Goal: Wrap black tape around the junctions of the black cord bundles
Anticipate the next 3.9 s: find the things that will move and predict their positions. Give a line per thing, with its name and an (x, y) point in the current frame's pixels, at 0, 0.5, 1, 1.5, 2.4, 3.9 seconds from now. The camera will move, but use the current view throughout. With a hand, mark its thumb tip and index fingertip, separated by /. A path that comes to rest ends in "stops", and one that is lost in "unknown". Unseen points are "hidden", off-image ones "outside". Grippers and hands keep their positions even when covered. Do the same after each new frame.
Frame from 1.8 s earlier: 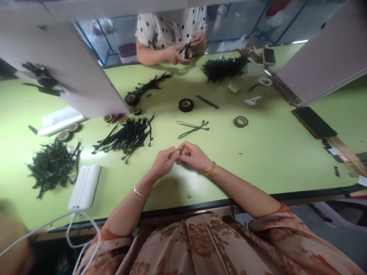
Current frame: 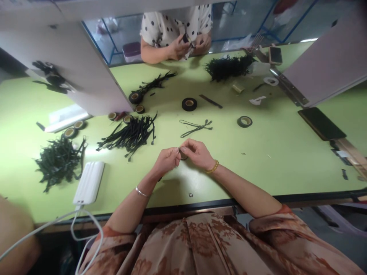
taped black cord bundle: (179, 152) (180, 152) (180, 149) (187, 145) hidden hidden
looped black cord: (193, 125) (193, 125) (193, 125) (193, 125) (197, 122) (171, 137)
left hand: (180, 148)/(179, 160) (181, 152)/(180, 161) (182, 150)/(181, 160) (182, 153)/(183, 160) (166, 142)/(169, 140) (171, 146)/(168, 145)
right hand: (180, 147)/(182, 150) (179, 146)/(183, 147) (184, 144)/(181, 146) (196, 130)/(199, 136) (197, 131)/(199, 133) (180, 158)/(184, 158)

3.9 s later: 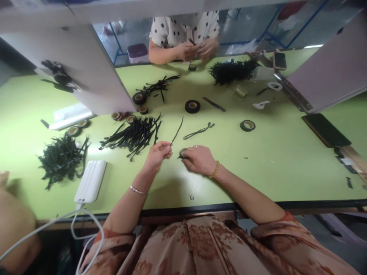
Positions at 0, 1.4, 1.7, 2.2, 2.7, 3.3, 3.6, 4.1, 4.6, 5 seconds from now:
looped black cord: (174, 138) (186, 143) (184, 145) (189, 149) (181, 154) (177, 152) (179, 151) (183, 144) (190, 146) (184, 160)
left hand: (173, 148)/(170, 146) (180, 152)/(181, 150) (180, 151)/(179, 150) (181, 154)/(179, 154) (181, 154)/(176, 152) (180, 153)/(176, 156) (179, 155)/(178, 158) (175, 148)/(171, 153) (182, 153)/(179, 161) (184, 163)/(181, 168)
right hand: (182, 160)/(186, 160) (181, 149)/(183, 156) (181, 151)/(180, 155) (190, 140)/(187, 143) (180, 156)/(179, 146) (184, 157)/(181, 144) (183, 150)/(187, 143) (182, 158)/(186, 156) (192, 141)/(190, 143) (185, 154)/(185, 147)

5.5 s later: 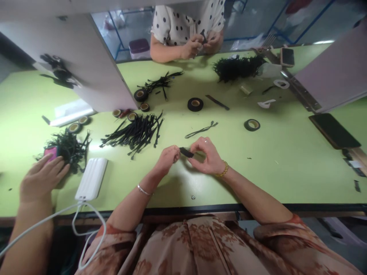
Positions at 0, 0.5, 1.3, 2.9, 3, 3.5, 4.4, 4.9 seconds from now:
small black tape roll: (187, 153) (188, 146) (184, 145) (184, 151) (184, 153) (183, 152) (193, 153) (187, 146)
looped black cord: (179, 150) (183, 151) (191, 141) (186, 142) (187, 143) (187, 144) (185, 152) (183, 142)
left hand: (179, 151)/(176, 157) (182, 149)/(180, 158) (180, 150)/(181, 150) (176, 148)/(175, 153) (177, 147)/(175, 153) (178, 149)/(178, 155) (182, 156)/(179, 158) (180, 146)/(180, 149)
right hand: (188, 158)/(193, 155) (186, 151)/(190, 148) (184, 151)/(185, 146) (188, 159)/(187, 154) (187, 160)/(188, 155) (191, 145)/(189, 145) (196, 162)/(191, 151) (192, 153)/(188, 149)

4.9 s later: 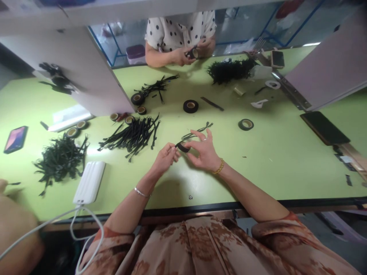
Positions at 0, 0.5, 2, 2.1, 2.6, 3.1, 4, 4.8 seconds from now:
small black tape roll: (183, 147) (184, 151) (188, 153) (187, 153) (185, 153) (181, 155) (185, 154) (180, 149)
looped black cord: (179, 143) (180, 143) (183, 155) (181, 154) (179, 149) (183, 148) (180, 153) (182, 145)
left hand: (176, 147)/(177, 150) (177, 152)/(179, 153) (182, 160)/(183, 160) (180, 158)/(179, 159) (176, 151)/(177, 154) (175, 151)/(175, 157) (179, 157)/(179, 157) (174, 152)/(177, 154)
right hand: (189, 153)/(184, 149) (185, 152)/(182, 151) (189, 159)/(185, 152) (188, 161)/(184, 153) (186, 158)/(187, 154) (185, 148)/(185, 148) (187, 160)/(185, 150) (180, 154)/(183, 146)

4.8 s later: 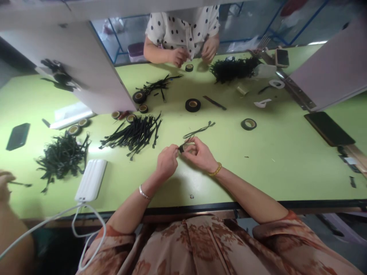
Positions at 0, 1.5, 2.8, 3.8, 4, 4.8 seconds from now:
small black tape roll: (182, 148) (198, 164) (205, 182) (200, 176) (199, 175) hidden
looped black cord: (183, 144) (196, 158) (204, 176) (199, 170) (199, 170) hidden
small bunch of black cords: hidden hidden hidden (164, 94) (170, 84) (186, 116)
left hand: (175, 150)/(178, 153) (186, 157)/(189, 156) (195, 177)/(194, 178) (190, 174)/(190, 173) (190, 172)/(189, 173) unknown
right hand: (181, 153)/(184, 145) (203, 131)/(200, 128) (169, 109)/(164, 107) (173, 98)/(173, 95) (177, 90)/(178, 89) (194, 121)/(195, 121)

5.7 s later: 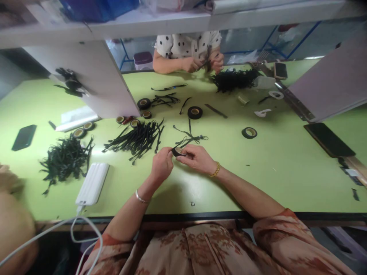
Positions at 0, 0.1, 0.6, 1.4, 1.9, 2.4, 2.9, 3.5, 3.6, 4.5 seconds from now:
small black tape roll: (178, 152) (178, 152) (178, 149) (185, 152) (185, 151) (181, 151) (181, 156) (187, 155) (187, 155) (180, 149)
left hand: (170, 152)/(173, 152) (171, 153)/(174, 152) (172, 150)/(171, 150) (182, 160)/(182, 162) (178, 158)/(178, 159) (173, 148)/(168, 153) (177, 154)/(177, 159) (184, 165)/(184, 166) (183, 164)/(184, 165) (174, 147)/(173, 153)
right hand: (178, 157)/(184, 159) (178, 157)/(185, 159) (179, 155)/(183, 157) (185, 148)/(185, 146) (185, 152)/(191, 146) (186, 156)/(188, 155) (187, 140)/(182, 141) (179, 155)/(183, 149) (181, 152)/(187, 146) (185, 157)/(180, 146)

